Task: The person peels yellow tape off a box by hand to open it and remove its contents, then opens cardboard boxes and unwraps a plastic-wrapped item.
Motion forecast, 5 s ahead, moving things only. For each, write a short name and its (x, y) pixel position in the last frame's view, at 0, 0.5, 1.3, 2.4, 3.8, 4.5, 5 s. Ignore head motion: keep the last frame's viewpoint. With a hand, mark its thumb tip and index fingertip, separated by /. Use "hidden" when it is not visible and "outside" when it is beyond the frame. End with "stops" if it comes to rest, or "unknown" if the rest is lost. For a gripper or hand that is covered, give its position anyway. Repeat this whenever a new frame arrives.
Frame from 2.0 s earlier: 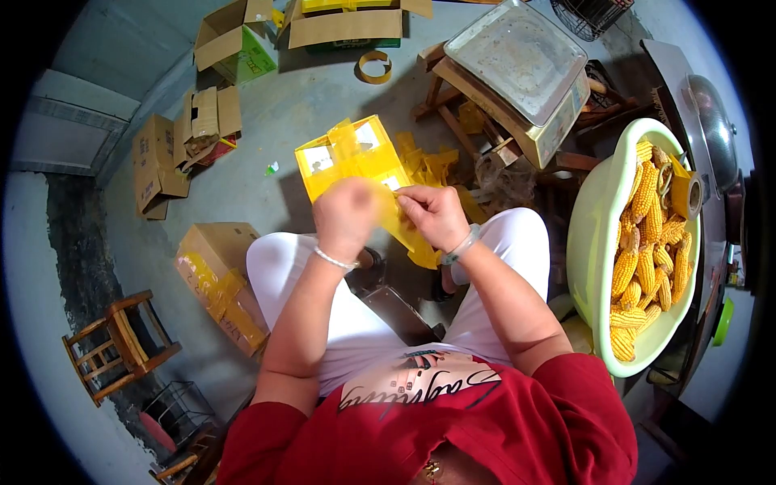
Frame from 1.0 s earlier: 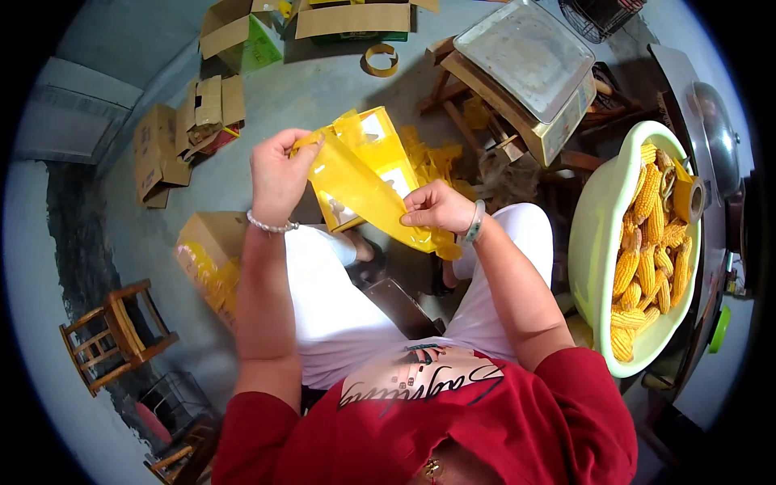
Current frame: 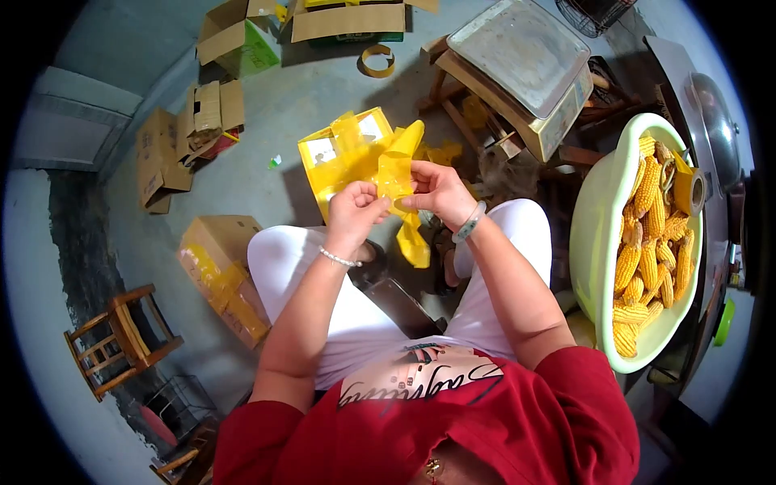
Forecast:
strip of yellow tape: (398, 182) (391, 188) (394, 177) (399, 192) (399, 193) (407, 193) (469, 225)
left hand: (386, 198)/(383, 195) (378, 196)/(375, 190) (393, 200)/(391, 204) (378, 188)/(379, 194) (395, 196)/(381, 172) (401, 201)/(386, 169) (460, 229)/(455, 199)
right hand: (403, 201)/(395, 172) (401, 205)/(404, 206) (408, 193)/(406, 192) (421, 201)/(415, 198) (423, 194)/(413, 198) (423, 201)/(425, 204) (500, 232)/(503, 230)

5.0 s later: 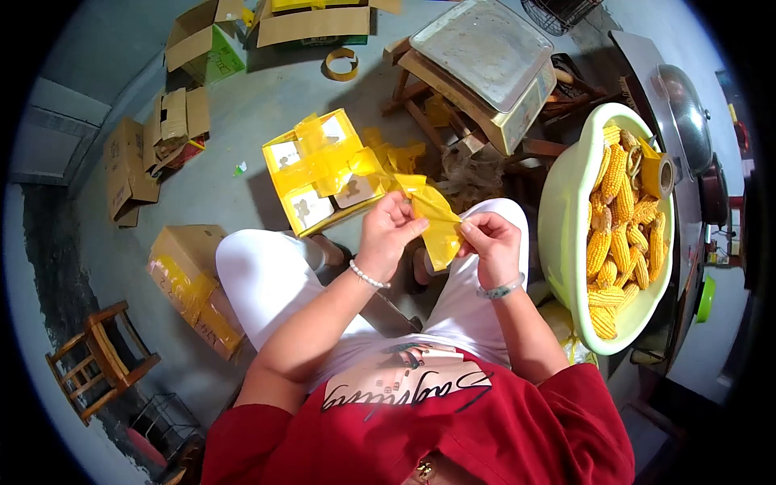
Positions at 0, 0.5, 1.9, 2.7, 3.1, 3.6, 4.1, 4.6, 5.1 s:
strip of yellow tape: (434, 218) (487, 229) (455, 259) (422, 251) (421, 234) (433, 219) (358, 152) (316, 146) (311, 152)
left hand: (425, 223)/(419, 193) (478, 256)/(484, 242) (409, 241)/(411, 236) (365, 235)/(375, 225) (366, 252)/(373, 238) (351, 250)/(352, 240) (280, 198)/(281, 182) (242, 190)/(243, 188) (240, 185)/(243, 179)
right hand: (466, 223)/(469, 221) (518, 267)/(524, 255) (531, 267)/(529, 247) (500, 265)/(486, 256) (499, 214)/(490, 209) (520, 172)/(511, 169) (457, 92)/(450, 89) (410, 83)/(408, 87) (397, 102)/(394, 105)

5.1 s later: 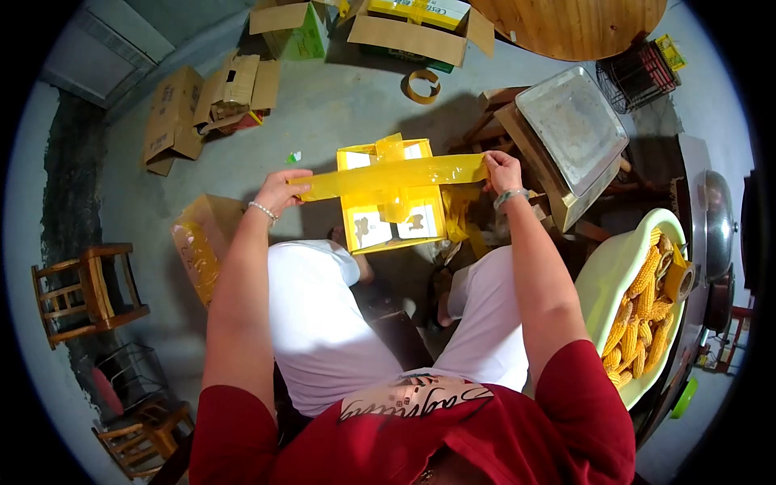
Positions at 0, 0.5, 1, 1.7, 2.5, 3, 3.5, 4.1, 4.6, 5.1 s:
strip of yellow tape: (393, 176) (409, 175) (397, 182) (389, 184) (391, 185) (394, 190) (394, 188) (393, 193) (395, 199) (394, 202)
left hand: (309, 184)/(312, 178) (376, 269)/(374, 268) (410, 273)/(407, 273) (410, 271)/(406, 274) (410, 273)/(406, 272) (408, 272)/(403, 272) (407, 272)/(404, 272) (407, 272)/(403, 272) (401, 266)/(395, 269) (403, 263)/(398, 264)
right hand: (487, 154)/(482, 155) (428, 81)/(427, 80) (380, 100)/(379, 100) (369, 109)/(368, 110) (371, 106)/(371, 107) (368, 122)/(369, 122) (369, 96)/(366, 93) (365, 131)/(378, 138) (384, 112)/(388, 112) (416, 254)/(412, 254)

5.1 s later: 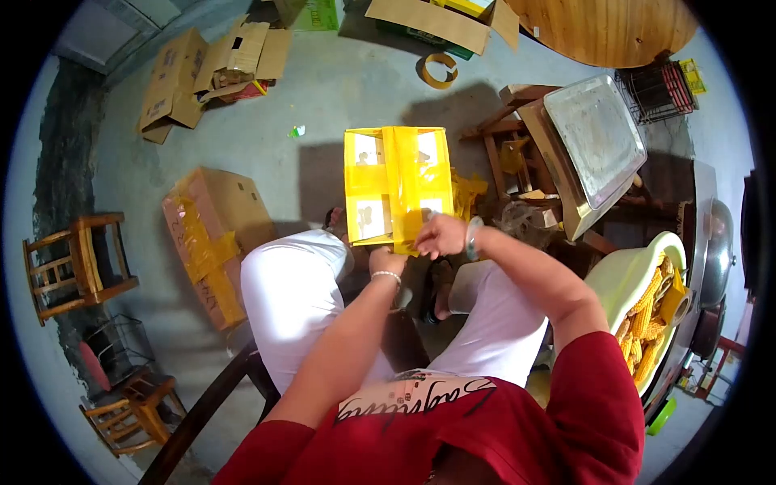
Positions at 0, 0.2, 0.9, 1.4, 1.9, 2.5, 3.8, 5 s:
left hand: (405, 254)/(399, 254) (390, 248)/(387, 239) (394, 258)/(393, 253) (392, 206)/(387, 205) (387, 185)/(382, 185) (388, 132)/(384, 142) (409, 164)/(407, 163) (340, 169)/(332, 178)
right hand: (423, 249)/(418, 248) (417, 266)/(401, 246) (421, 266)/(401, 242) (413, 283)/(412, 280) (431, 208)/(427, 207) (410, 133)/(417, 144) (450, 151)/(445, 153) (433, 209)/(451, 191)

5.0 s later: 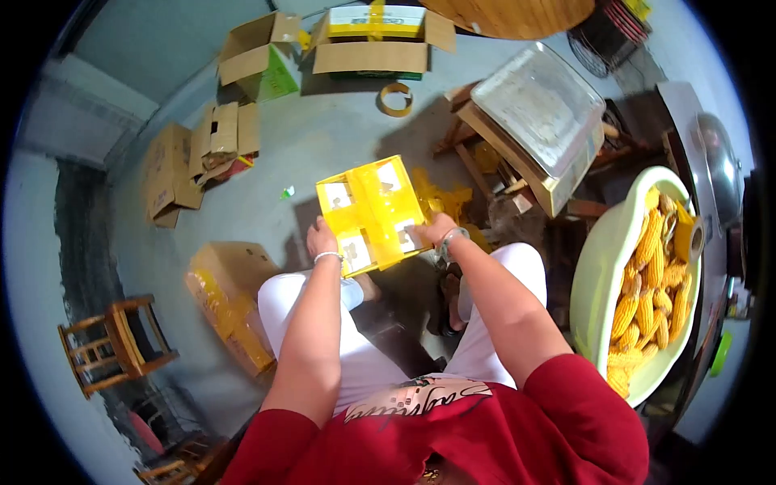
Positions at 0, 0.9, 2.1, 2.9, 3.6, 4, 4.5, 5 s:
left hand: (321, 217)/(318, 226) (333, 223)/(321, 228) (347, 239)/(343, 244) (368, 253)/(366, 251) (365, 255)/(372, 249) (359, 257)/(362, 255) (371, 261)/(371, 257) (377, 261)/(380, 257)
right hand: (408, 230)/(424, 208) (416, 212)/(422, 203) (418, 211)/(423, 215) (417, 217)/(422, 219) (416, 218)/(420, 217) (409, 204)/(413, 185) (367, 185)/(377, 181) (362, 187)/(366, 186)

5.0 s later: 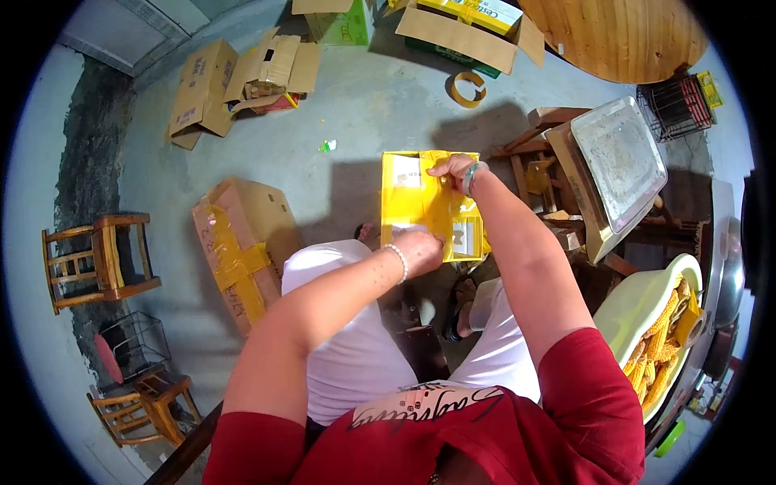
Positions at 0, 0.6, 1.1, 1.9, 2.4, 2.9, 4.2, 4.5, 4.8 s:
left hand: (427, 255)/(430, 251) (435, 253)/(435, 239) (449, 251)/(441, 247) (437, 242)/(435, 242) (433, 226)/(430, 223) (429, 219)/(429, 216) (478, 189)/(478, 184) (470, 167)/(472, 172) (462, 170)/(471, 177)
right hand: (427, 170)/(430, 170) (437, 171)/(440, 167) (466, 182)/(452, 181) (478, 178)/(474, 174) (470, 250)/(468, 249) (473, 250)/(469, 249) (494, 252)/(491, 246) (518, 220)/(510, 213) (484, 206)/(494, 196)

